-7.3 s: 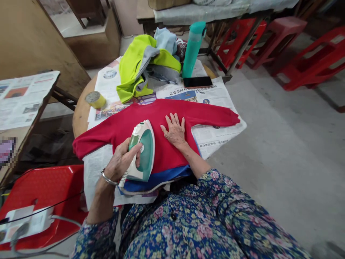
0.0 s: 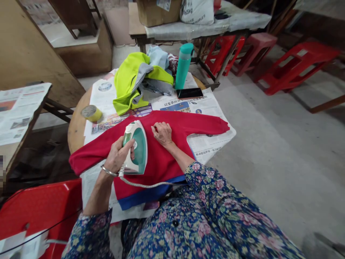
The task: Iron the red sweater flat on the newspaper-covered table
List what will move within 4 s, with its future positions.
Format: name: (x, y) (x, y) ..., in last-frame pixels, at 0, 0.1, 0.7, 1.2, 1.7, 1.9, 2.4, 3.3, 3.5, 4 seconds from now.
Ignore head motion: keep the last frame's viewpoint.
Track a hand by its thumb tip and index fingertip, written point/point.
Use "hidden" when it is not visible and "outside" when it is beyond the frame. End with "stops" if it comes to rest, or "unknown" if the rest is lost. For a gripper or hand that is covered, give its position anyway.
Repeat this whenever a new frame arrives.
teal and white steam iron: (134, 147) (128, 148) (128, 164) (125, 147) (130, 167) (130, 157) (135, 157) (149, 133) (149, 133) (151, 153)
left hand: (137, 140)/(131, 146) (129, 139)/(123, 145) (129, 157)/(124, 166) (125, 135)/(120, 141) (132, 159)/(127, 168) (133, 147)/(128, 155) (137, 147)/(133, 155) (156, 123)/(147, 126) (155, 122)/(147, 125) (142, 142)/(144, 148)
right hand: (152, 126)/(153, 129) (150, 129)/(151, 129) (150, 131)/(151, 133) (150, 131)/(151, 131) (146, 134)/(147, 130) (149, 131)/(150, 132) (153, 128)/(154, 129) (168, 135)/(166, 128) (168, 134)/(167, 128) (147, 146)/(147, 142)

